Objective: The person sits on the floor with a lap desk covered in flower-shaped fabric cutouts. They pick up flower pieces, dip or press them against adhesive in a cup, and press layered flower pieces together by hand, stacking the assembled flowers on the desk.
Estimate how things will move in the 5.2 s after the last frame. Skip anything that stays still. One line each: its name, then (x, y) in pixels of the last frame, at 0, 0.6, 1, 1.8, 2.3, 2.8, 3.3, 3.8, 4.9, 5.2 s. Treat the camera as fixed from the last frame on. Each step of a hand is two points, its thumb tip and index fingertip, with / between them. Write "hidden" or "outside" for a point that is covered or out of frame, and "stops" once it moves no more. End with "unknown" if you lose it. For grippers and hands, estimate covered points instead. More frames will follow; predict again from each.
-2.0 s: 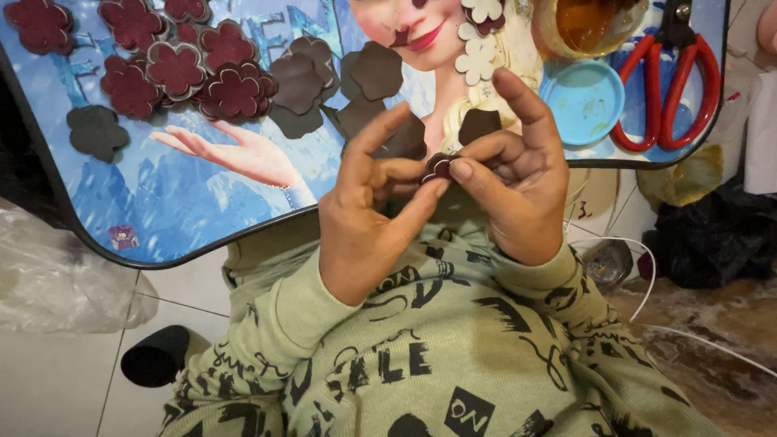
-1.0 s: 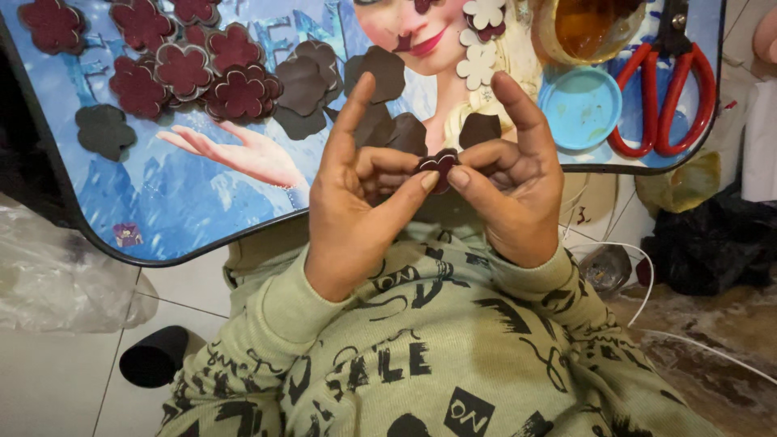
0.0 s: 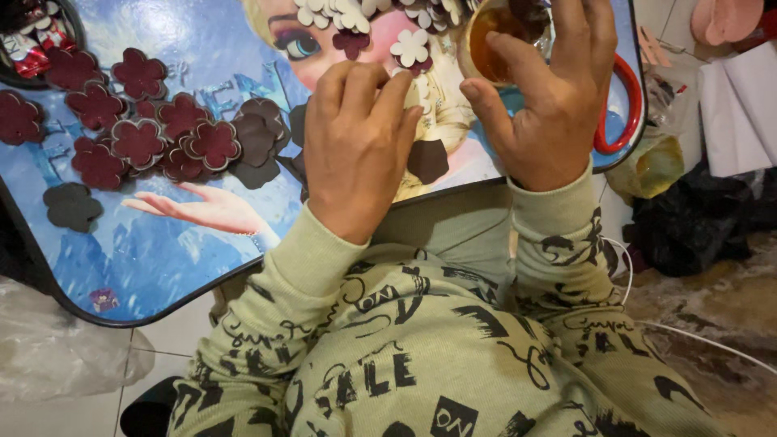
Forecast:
small maroon flower cutout with white back: (418, 95) (375, 134) (396, 172) (387, 194) (393, 193) (394, 223) (491, 152) (447, 164) (406, 205) (403, 211)
dark brown flower backing: (317, 119) (317, 119) (317, 119) (317, 119) (317, 119) (317, 119) (330, 119) (331, 120) (391, 195) (392, 202)
left hand: (414, 114)/(404, 76) (404, 118)/(392, 106) (373, 172)/(344, 108) (371, 191)/(324, 116) (370, 191)/(328, 116) (378, 211)/(362, 162) (325, 125)/(311, 98) (318, 112)/(305, 106) (373, 206)/(363, 140) (376, 210)/(363, 137)
right hand: (455, 82)/(497, 42) (474, 111)/(515, 86) (456, 206)/(448, 174) (419, 200)/(394, 183) (431, 191)/(429, 180) (415, 216)/(431, 178) (508, 161)/(554, 126) (467, 173)/(506, 131) (432, 204)/(445, 136) (428, 206)/(436, 137)

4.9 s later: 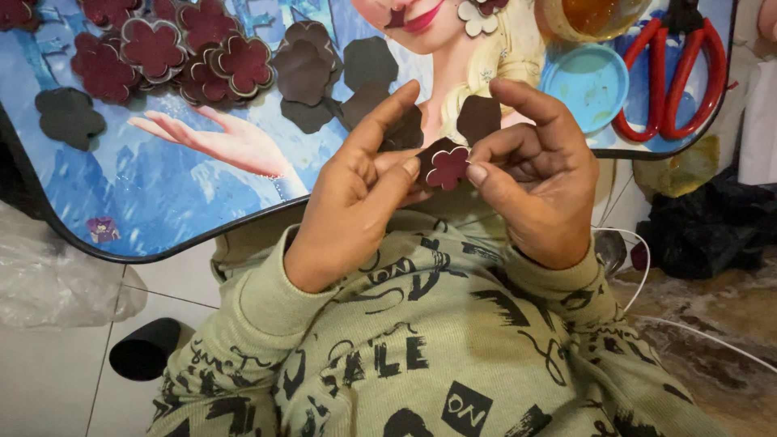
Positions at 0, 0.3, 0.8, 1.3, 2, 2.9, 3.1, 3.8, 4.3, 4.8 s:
small maroon flower cutout with white back: (448, 168) (444, 174) (443, 180) (441, 178) (437, 172) (437, 174) (440, 171) (450, 161) (456, 156) (260, 57)
dark brown flower backing: (435, 154) (434, 162) (439, 168) (440, 168) (436, 162) (437, 165) (439, 161) (449, 152) (456, 153) (260, 60)
left hand: (415, 163)/(411, 86) (417, 168)/(413, 83) (412, 175)/(405, 82) (419, 166)/(403, 78) (426, 171)/(392, 78) (427, 174)/(387, 81) (426, 171)/(381, 77) (442, 176)/(357, 54) (436, 171)/(319, 42) (246, 68)/outside
right hand: (477, 170)/(505, 94) (473, 172)/(496, 94) (469, 181)/(488, 86) (465, 179)/(487, 91) (487, 155)/(523, 76) (462, 172)/(496, 88) (468, 167)/(501, 84) (470, 157)/(504, 85) (463, 159)/(505, 75) (576, 73)/(631, 33)

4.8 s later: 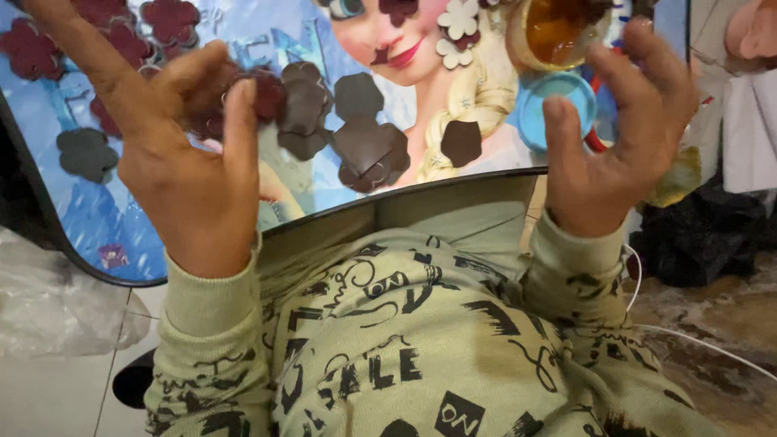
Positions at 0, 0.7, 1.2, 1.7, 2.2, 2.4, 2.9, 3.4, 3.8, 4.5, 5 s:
small maroon flower cutout with white back: hidden hidden (471, 25) (432, 172) (425, 197) (422, 197) (415, 193) (415, 202) (419, 211) (421, 203) (394, 197)
left hand: (246, 106)/(111, 39) (461, 40)/outside (465, 29)/(479, 2) (418, 177)/(414, 110) (401, 206)/(366, 116) (398, 203)/(359, 115) (394, 199)/(346, 109) (390, 200)/(358, 119) (393, 211)/(373, 138) (348, 153)/(336, 130) (362, 152)/(353, 143)
right hand: (544, 98)/(588, 62) (515, 62)/(557, 35) (515, 124)/(548, 105) (487, 188)/(475, 166) (457, 221)/(428, 204) (460, 204)/(437, 190) (461, 210)/(437, 192) (438, 198)/(473, 163) (443, 209)/(478, 176) (437, 197)/(451, 151) (419, 196)/(412, 157)

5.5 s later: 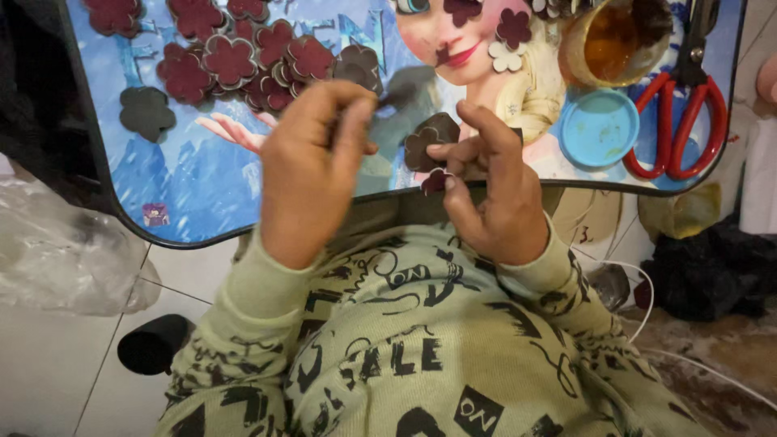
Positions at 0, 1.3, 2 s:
small maroon flower cutout with white back: (436, 181) (450, 178) (521, 181)
angular dark brown fabric scrap: (391, 100) (412, 160) (252, 163)
dark green flower cutout: (410, 89) (426, 125) (426, 125)
left hand: (366, 109)/(363, 107) (387, 198)/(394, 174) (262, 196)/(248, 181)
right hand: (458, 180)/(475, 108) (466, 174)/(473, 103) (546, 178)/(663, 116)

